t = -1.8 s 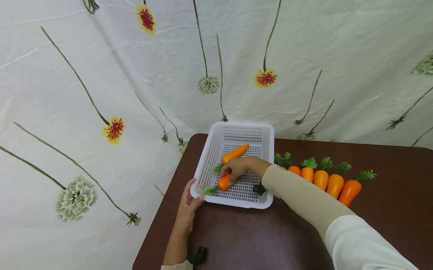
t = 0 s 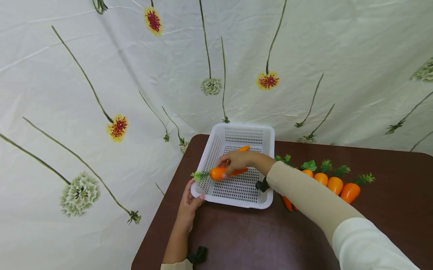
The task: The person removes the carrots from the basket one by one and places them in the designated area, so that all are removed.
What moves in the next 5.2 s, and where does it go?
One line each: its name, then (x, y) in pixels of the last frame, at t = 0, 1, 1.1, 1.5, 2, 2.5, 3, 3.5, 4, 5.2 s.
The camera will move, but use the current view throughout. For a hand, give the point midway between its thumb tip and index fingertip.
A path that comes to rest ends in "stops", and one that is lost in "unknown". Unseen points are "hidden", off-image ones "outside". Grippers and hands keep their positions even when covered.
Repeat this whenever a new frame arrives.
dark orange toy carrot: (226, 173) (230, 164) (234, 161) (253, 153) (275, 150) (296, 155) (323, 165) (354, 178) (370, 196) (367, 205)
right hand: (211, 173) (215, 159) (219, 155) (237, 145) (259, 141) (280, 145) (304, 154) (334, 165) (356, 184) (360, 196)

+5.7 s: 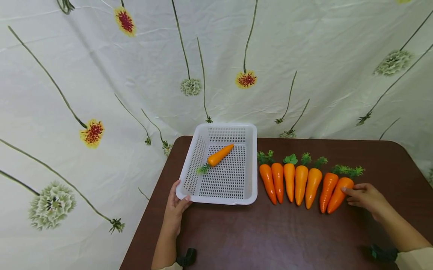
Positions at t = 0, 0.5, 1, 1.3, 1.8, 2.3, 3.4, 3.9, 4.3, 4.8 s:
right hand: (341, 186) (344, 186) (333, 181) (324, 175) (311, 164) (294, 155) (256, 137) (239, 133) (226, 132) (213, 137)

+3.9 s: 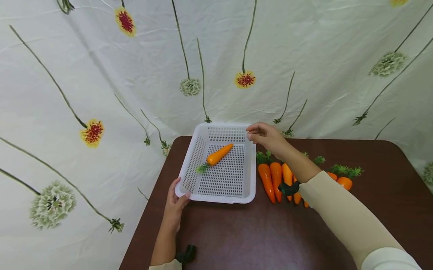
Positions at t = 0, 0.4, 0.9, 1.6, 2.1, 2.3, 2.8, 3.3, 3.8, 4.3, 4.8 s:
right hand: (238, 133) (225, 132) (212, 137) (201, 145) (199, 150) (200, 151) (202, 154) (204, 157) (206, 161) (208, 166) (207, 166)

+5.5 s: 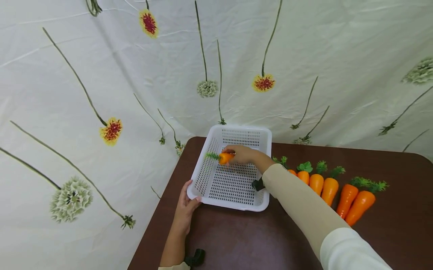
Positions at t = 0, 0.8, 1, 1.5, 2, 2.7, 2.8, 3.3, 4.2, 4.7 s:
light orange toy carrot: (229, 158) (229, 154) (230, 152) (242, 149) (262, 149) (291, 153) (297, 156) (325, 169) (365, 201) (372, 208)
right hand: (215, 159) (217, 151) (219, 149) (234, 141) (254, 141) (284, 145) (290, 147) (318, 159) (365, 184) (369, 196)

